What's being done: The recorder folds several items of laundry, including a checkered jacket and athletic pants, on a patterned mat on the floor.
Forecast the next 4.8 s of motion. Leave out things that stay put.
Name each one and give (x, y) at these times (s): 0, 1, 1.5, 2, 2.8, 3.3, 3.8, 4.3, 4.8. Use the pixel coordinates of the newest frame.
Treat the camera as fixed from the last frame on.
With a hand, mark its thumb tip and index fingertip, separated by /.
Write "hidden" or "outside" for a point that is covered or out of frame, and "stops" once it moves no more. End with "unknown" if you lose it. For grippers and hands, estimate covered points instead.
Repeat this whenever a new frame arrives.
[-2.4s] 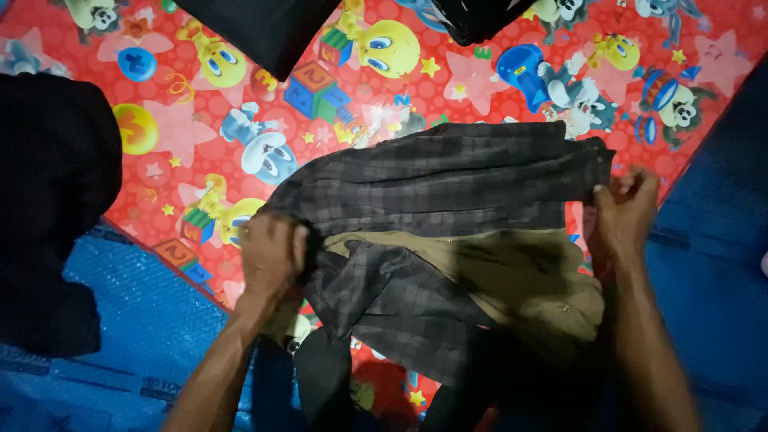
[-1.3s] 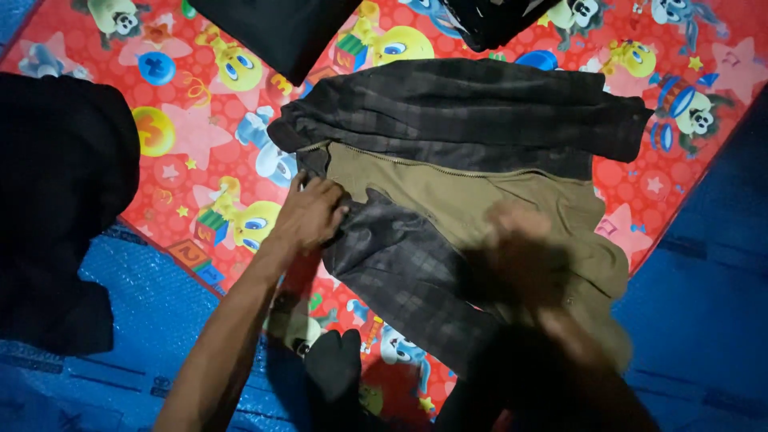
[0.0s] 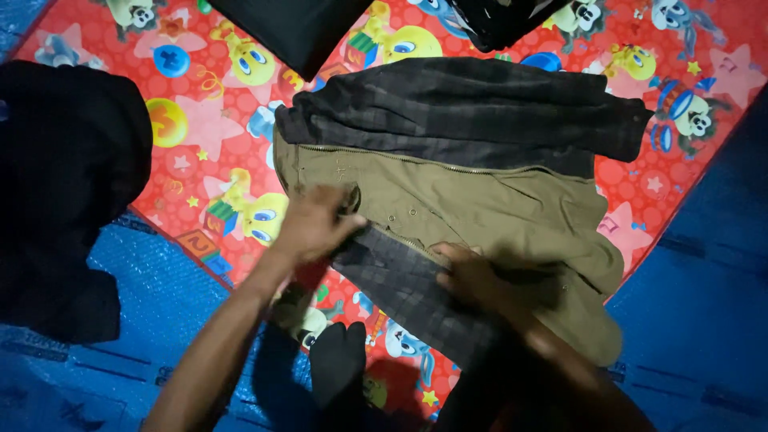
dark checkered jacket with olive lining: (450, 198) (444, 204) (456, 206) (462, 193) (455, 188) (437, 188) (441, 185) (439, 186) (447, 183)
left hand: (362, 223)/(345, 196) (304, 244)/(291, 246) (316, 247)/(302, 214) (300, 171)/(299, 172) (276, 189)/(273, 192) (261, 205)/(256, 205) (292, 160)/(269, 134) (278, 105)/(272, 134) (255, 106)/(260, 109)
right hand: (437, 280)/(432, 253) (540, 334)/(536, 311) (662, 254)/(685, 241) (626, 200)/(638, 190) (590, 228)/(605, 183) (595, 191)/(598, 210) (570, 163)/(582, 157) (580, 154)/(585, 160) (599, 139)/(604, 146)

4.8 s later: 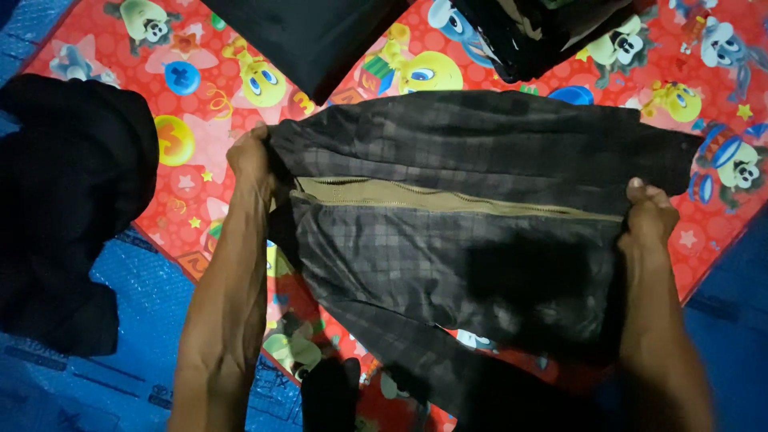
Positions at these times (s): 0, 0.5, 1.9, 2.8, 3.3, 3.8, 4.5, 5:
dark checkered jacket with olive lining: (458, 216) (455, 217) (458, 212) (462, 215) (454, 219) (450, 216) (445, 212) (442, 213)
left hand: (265, 123)/(270, 126) (327, 156)/(311, 137) (422, 159)/(385, 101) (490, 173)/(489, 111) (496, 173)/(492, 107) (399, 138)/(372, 110) (276, 124)/(276, 137) (298, 141)/(280, 117)
right hand: (630, 179)/(636, 188) (591, 173)/(610, 158) (649, 113)/(660, 101) (689, 150)/(722, 134) (679, 164)/(679, 178) (649, 157)/(670, 157) (598, 184)/(634, 159) (565, 199)/(591, 169)

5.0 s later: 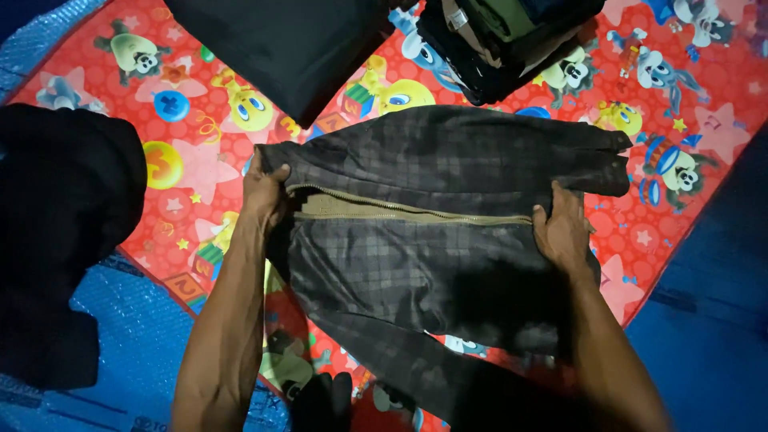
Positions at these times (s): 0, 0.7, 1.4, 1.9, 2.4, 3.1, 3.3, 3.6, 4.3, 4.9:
left hand: (288, 165)/(269, 143) (249, 174)/(238, 172) (285, 213)/(277, 216) (278, 200)/(274, 199) (271, 207)/(263, 208) (300, 282)/(292, 250) (295, 317)/(295, 297) (295, 327)/(302, 307) (302, 331)/(302, 315) (295, 269)/(295, 266)
right hand: (537, 210)/(557, 182) (534, 219)/(554, 194) (565, 243)/(584, 241) (564, 249)/(585, 239) (577, 246)/(593, 238) (504, 312)/(510, 289) (471, 414)/(469, 384) (472, 402)/(468, 388) (495, 401)/(511, 361) (563, 304)/(569, 294)

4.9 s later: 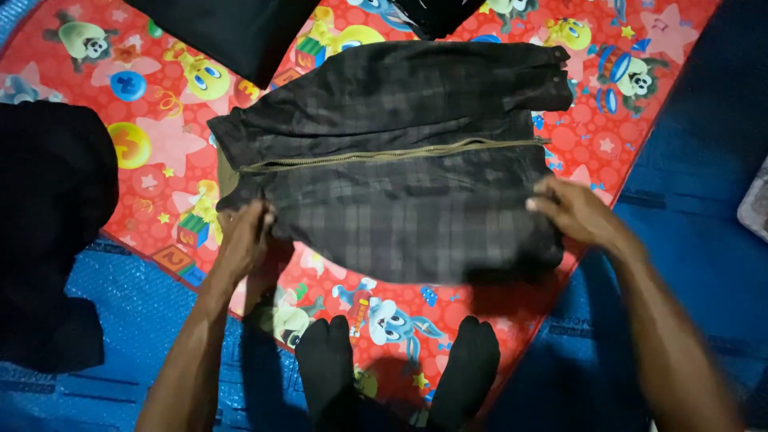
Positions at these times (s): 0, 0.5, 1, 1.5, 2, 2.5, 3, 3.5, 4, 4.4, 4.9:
left hand: (271, 217)/(269, 214) (288, 228)/(277, 218) (285, 231)/(277, 227) (286, 188)/(271, 182) (278, 209)/(269, 199) (275, 194)/(265, 189) (276, 195)/(265, 190) (267, 204)/(261, 205) (269, 208)/(261, 197) (286, 212)/(271, 193) (282, 211)/(266, 208)
right hand: (529, 208)/(534, 200) (549, 198)/(565, 193) (546, 189)/(543, 188) (556, 159)/(556, 177) (549, 171)/(553, 164) (560, 185)/(552, 198) (551, 182)/(549, 185) (566, 207)/(584, 200) (545, 167)/(563, 147) (553, 185)/(574, 163) (556, 175)/(556, 178)

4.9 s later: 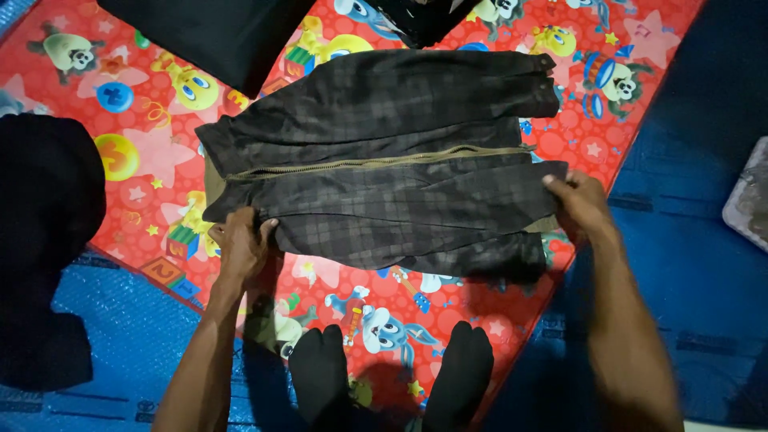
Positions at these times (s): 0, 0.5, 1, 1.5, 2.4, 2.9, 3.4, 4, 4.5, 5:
dark checkered jacket with olive lining: (382, 162) (380, 164) (378, 165) (374, 162) (375, 165) (371, 167) (369, 165) (368, 177) (365, 186) (372, 185)
left hand: (274, 222)/(259, 219) (255, 241)/(250, 231) (258, 189)/(243, 177) (361, 254)/(337, 211) (253, 207)/(246, 207) (271, 213)/(263, 216) (253, 221)/(244, 204) (311, 259)/(288, 222) (274, 163)/(261, 136) (270, 127)/(256, 108)
right hand: (546, 180)/(547, 183) (652, 217)/(654, 222) (543, 184)/(557, 189) (405, 239)/(407, 203) (494, 193)/(512, 166) (507, 182)/(519, 186) (488, 191)/(501, 173) (459, 234)/(464, 201) (474, 156)/(474, 133) (487, 93)/(494, 65)

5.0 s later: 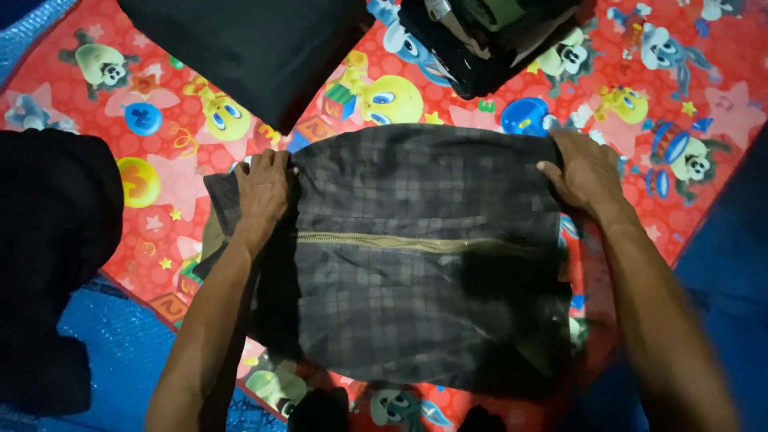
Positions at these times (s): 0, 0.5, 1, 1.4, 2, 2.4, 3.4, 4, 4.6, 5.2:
dark checkered jacket with olive lining: (398, 248) (404, 246) (402, 247) (398, 246) (398, 245) (400, 246) (397, 251) (396, 327) (396, 315) (398, 256)
left hand: (297, 171)/(285, 149) (272, 155)/(260, 154) (312, 202)/(309, 175) (284, 171)/(282, 148) (262, 169)/(262, 141) (271, 177)/(246, 138) (276, 185)/(276, 159) (273, 363)/(276, 340) (267, 295)/(232, 262) (412, 247)/(406, 213)
right hand: (540, 165)/(553, 135) (549, 131)/(572, 138) (494, 183)/(510, 149) (500, 195)/(496, 164) (535, 187)/(532, 147) (535, 196)/(534, 148) (526, 185)/(537, 166) (528, 384)/(529, 348) (436, 361)/(421, 343) (408, 271)/(412, 227)

